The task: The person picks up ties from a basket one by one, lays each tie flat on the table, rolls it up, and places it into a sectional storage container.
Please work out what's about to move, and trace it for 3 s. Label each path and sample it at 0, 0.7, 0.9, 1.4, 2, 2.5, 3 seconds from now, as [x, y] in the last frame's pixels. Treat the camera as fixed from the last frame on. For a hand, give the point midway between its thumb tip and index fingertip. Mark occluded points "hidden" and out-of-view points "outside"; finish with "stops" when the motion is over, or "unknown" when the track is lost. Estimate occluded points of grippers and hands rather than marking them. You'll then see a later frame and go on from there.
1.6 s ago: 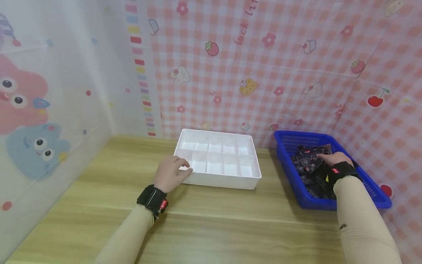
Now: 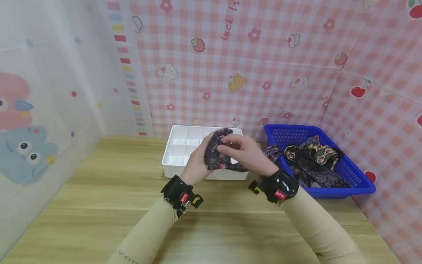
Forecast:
dark floral tie with red flowers: hidden [184, 154] [178, 173] [195, 205] [208, 208] [195, 195] [205, 166]

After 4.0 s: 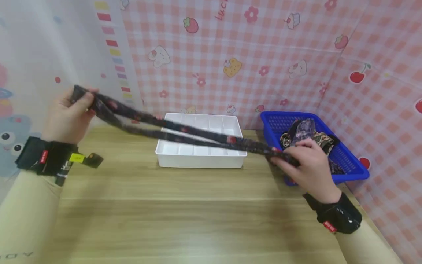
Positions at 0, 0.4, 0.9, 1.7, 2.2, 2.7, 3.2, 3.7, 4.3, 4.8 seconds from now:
dark floral tie with red flowers: hidden [201, 195] [196, 196] [210, 204] [204, 204] [206, 204] [205, 205] [215, 206] stops

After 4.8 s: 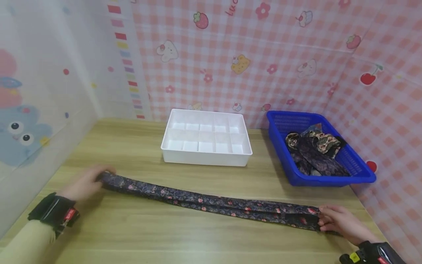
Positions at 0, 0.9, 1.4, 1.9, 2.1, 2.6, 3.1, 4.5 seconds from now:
dark floral tie with red flowers: [221, 205] [224, 195] [225, 194] [220, 196] [221, 197] [239, 199] [243, 197] [248, 197]
left hand: [112, 175] [126, 169] [117, 183] [118, 184] [117, 182] [139, 172] [144, 184] [157, 189]
right hand: [309, 208] [329, 198] [321, 199] unknown

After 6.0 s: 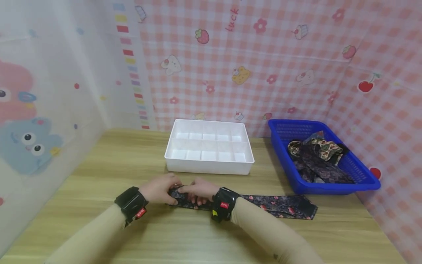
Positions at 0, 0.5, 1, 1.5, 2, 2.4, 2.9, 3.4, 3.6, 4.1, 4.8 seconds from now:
dark floral tie with red flowers: [251, 202] [244, 202] [210, 206] [205, 205] [203, 203] [198, 199] [208, 202] [200, 200] [205, 200] [200, 196] [208, 201]
left hand: [179, 192] [172, 194] [181, 194] [176, 192] [191, 189] [188, 186] [197, 195] [195, 187] [200, 188] [196, 188] [211, 185]
right hand: [185, 192] [184, 192] [187, 194] [188, 193] [197, 193] [197, 190] [209, 192] [198, 188] [205, 190] [205, 190] [214, 193]

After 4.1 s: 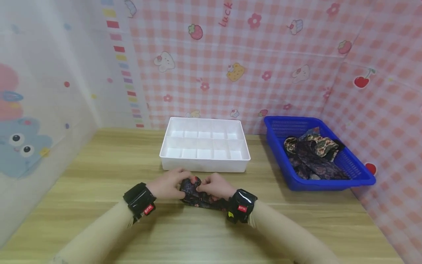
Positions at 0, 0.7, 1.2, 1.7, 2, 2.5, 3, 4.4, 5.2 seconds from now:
dark floral tie with red flowers: [195, 195] [203, 200] [204, 212] [199, 215] [199, 216] [205, 207] [202, 189] [174, 140] [180, 141]
left hand: [191, 187] [207, 183] [203, 194] [200, 200] [200, 202] [200, 199] [199, 185] [176, 131] [178, 140]
right hand: [200, 189] [209, 192] [208, 202] [208, 212] [208, 211] [216, 198] [211, 194] [214, 175] [216, 174]

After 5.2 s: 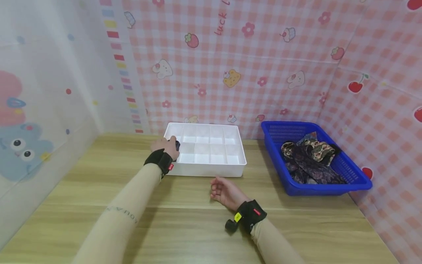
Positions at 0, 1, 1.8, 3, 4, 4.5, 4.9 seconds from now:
dark floral tie with red flowers: [177, 145] [173, 149] [173, 149] [169, 152] stops
dark brown paisley tie: [312, 167] [300, 162] [296, 147] [265, 138] [224, 206] [220, 203] [216, 204]
left hand: [176, 144] [179, 145] [181, 146] [204, 188] [128, 198] [119, 193] [119, 192]
right hand: [213, 178] [295, 138] [289, 126] [295, 98] [307, 197] [292, 198] [237, 211]

